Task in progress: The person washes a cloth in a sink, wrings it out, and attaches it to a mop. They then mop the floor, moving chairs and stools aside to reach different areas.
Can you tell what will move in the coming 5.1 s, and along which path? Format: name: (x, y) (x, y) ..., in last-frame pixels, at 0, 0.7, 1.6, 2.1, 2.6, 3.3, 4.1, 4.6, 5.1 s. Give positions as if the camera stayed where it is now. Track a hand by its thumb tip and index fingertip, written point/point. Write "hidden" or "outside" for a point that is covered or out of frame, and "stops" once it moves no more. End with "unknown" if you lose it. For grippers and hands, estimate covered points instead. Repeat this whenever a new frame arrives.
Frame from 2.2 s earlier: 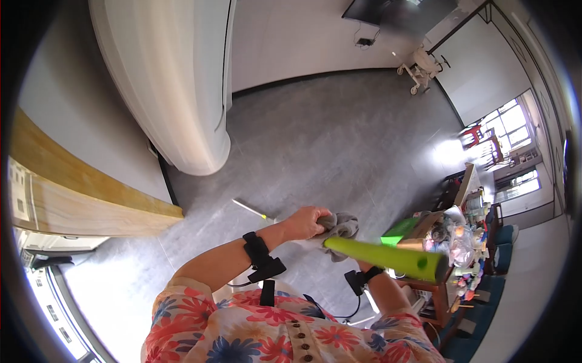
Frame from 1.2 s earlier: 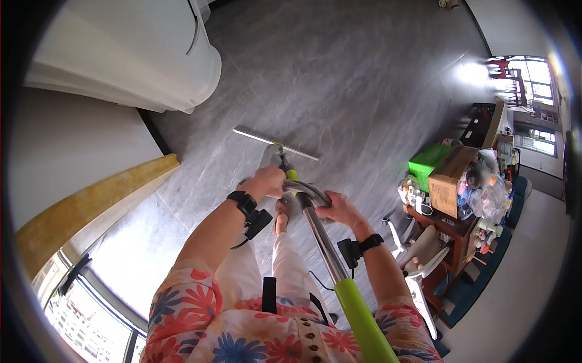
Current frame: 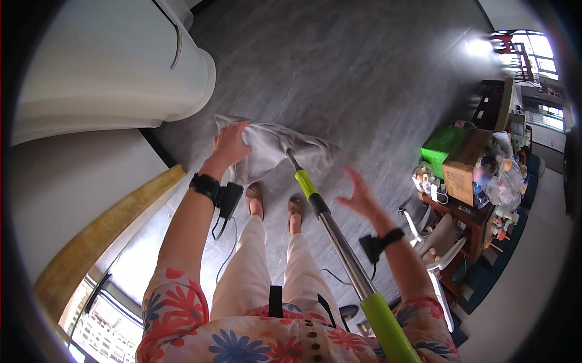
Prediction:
green-handled squeegee mop: (318, 204) (418, 152) hidden hidden hidden hidden (525, 37) (520, 37) (524, 52)
gray cloth: (271, 148) (312, 166) (513, 42) (495, 21) (504, 23) (520, 44) (519, 44) (513, 42) (519, 58)
left hand: (246, 145)/(244, 122) (369, 167)/(374, 135) unknown
right hand: (337, 199)/(345, 167) (453, 154)/(447, 142) (479, 76)/(465, 83) (491, 49)/(484, 52) (505, 37)/(502, 37) (520, 63)/(519, 62) (528, 76)/(528, 77) (534, 77)/(533, 77) (537, 94)/(536, 93)

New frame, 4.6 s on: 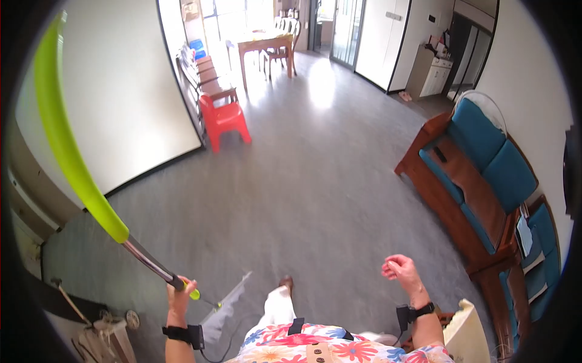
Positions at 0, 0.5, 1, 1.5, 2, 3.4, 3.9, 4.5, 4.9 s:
green-handled squeegee mop: (178, 284) (248, 149) (281, 95) (307, 65) (312, 52) (320, 31) (305, 26) (286, 16) (271, 15)
gray cloth: (225, 309) (284, 172) (307, 107) (321, 72) (323, 57) (310, 32) (295, 27) (279, 15) (265, 14)
left hand: (193, 283)/(188, 284) (262, 153)/(257, 152) (291, 98)/(288, 97) (312, 67)/(310, 67) (316, 54)/(315, 53) (320, 31)/(320, 31) (304, 26)/(304, 26) (284, 25)/(284, 24) (269, 22)/(269, 22)
right hand: (389, 262)/(387, 261) (416, 165)/(415, 166) (372, 80)/(370, 82) (391, 72)/(391, 73) (361, 43)/(360, 44) (336, 3)/(335, 3) outside (303, 5)/(303, 5) (287, 5)/(287, 6)

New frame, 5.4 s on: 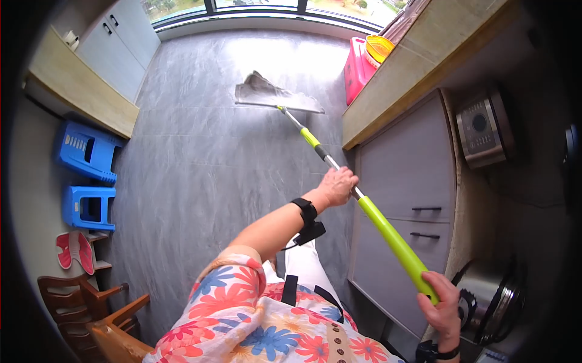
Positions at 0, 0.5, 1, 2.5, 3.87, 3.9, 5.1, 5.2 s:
green-handled squeegee mop: (322, 152) (322, 84) (299, 15) outside outside outside (315, 1) (311, 2)
gray cloth: (273, 95) (296, 51) (282, 2) outside outside outside outside outside
left hand: (348, 193)/(352, 186) (349, 129)/(350, 131) (323, 44)/(323, 45) (189, 12)/(190, 13) (355, 19)/(357, 19) (355, 19)/(357, 19) (307, 22)/(310, 24) (303, 25)/(306, 26)
right hand: (421, 298)/(426, 277) (416, 131)/(409, 118) (344, 5)/(344, 4) outside outside outside outside outside

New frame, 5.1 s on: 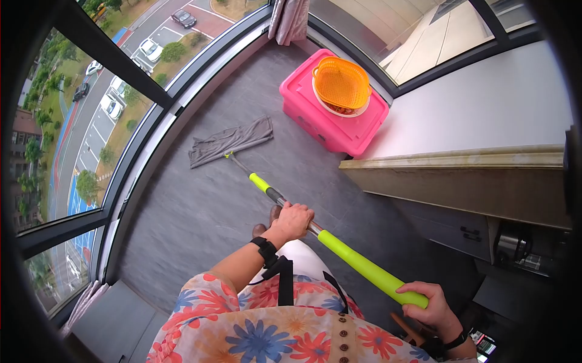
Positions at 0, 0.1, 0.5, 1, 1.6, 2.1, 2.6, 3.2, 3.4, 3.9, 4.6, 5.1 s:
green-handled squeegee mop: (274, 194) (260, 189) (274, 200) (390, 280) (327, 268) (236, 249) (362, 284) (264, 228) (215, 246) (215, 321) (307, 356) (250, 347)
gray cloth: (230, 142) (226, 142) (242, 159) (357, 244) (283, 232) (196, 221) (298, 261) (228, 203) (176, 229) (178, 323) outside outside
left hand: (304, 226)/(307, 222) (288, 219)/(291, 213) (287, 218)/(289, 214) (403, 297)/(403, 294) (351, 283)/(351, 281) (264, 251)/(265, 248) (389, 294)/(389, 291) (299, 232)/(300, 230) (258, 242)/(258, 240) (243, 297)/(242, 299) (320, 330)/(321, 330) (263, 324)/(264, 323)
right hand: (406, 309)/(401, 294) (378, 304)/(370, 289) (359, 301)/(352, 292) (455, 341)/(454, 337) (415, 337)/(415, 324) (337, 318)/(328, 302) (443, 340)/(443, 327) (362, 313)/(358, 291) (333, 322)/(324, 296) (309, 348)/(293, 330) (329, 351)/(323, 343) outside/(287, 358)

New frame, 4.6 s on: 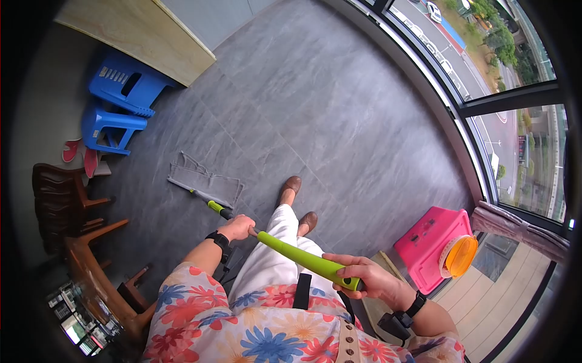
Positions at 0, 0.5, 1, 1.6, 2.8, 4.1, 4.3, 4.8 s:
green-handled squeegee mop: (226, 213) (282, 125) (333, 41) outside (143, 75) (362, 301) (334, 319) (302, 334)
gray cloth: (206, 182) (215, 99) (287, 16) outside (127, 74) (388, 259) (363, 285) (333, 320)
left hand: (250, 230)/(249, 232) (325, 162)/(324, 163) (362, 85)/(364, 86) outside (177, 87)/(176, 85) (342, 310)/(344, 309) (313, 324)/(315, 322) (285, 324)/(286, 325)
right hand: (344, 277)/(327, 261) (449, 244)/(427, 223) (416, 131)/(420, 108) outside (153, 76)/(169, 66) outside outside outside

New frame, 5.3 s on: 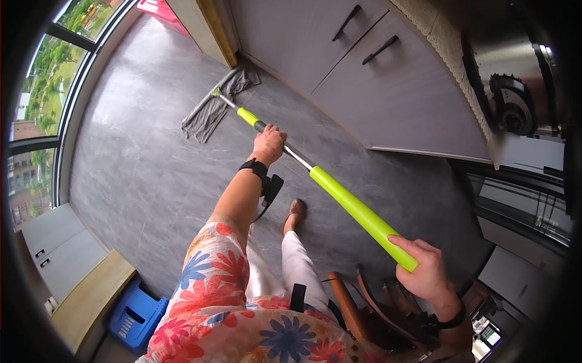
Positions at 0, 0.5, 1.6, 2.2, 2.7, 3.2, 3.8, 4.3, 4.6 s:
green-handled squeegee mop: (260, 127) (365, 213) (181, 131) (142, 217) (160, 244) (189, 316) (194, 325) (134, 294) (135, 319)
gray cloth: (216, 105) (320, 151) (143, 117) (117, 224) (157, 278) (206, 335) (214, 350) (154, 319) (147, 333)
left hand: (281, 147)/(282, 143) (372, 238)/(372, 233) (223, 144)/(224, 137) (186, 194)/(184, 195) (180, 204)/(180, 204) (181, 289)/(182, 289) (195, 292)/(196, 296) (132, 261)/(132, 260) (134, 295)/(128, 296)
right hand: (405, 262)/(394, 238) (445, 343)/(451, 326) (324, 288)/(312, 237) (187, 236)/(176, 189) (182, 263)/(152, 232) (112, 345)/(96, 317) (128, 316)/(125, 301) (86, 305)/(83, 288) (115, 325)/(109, 311)

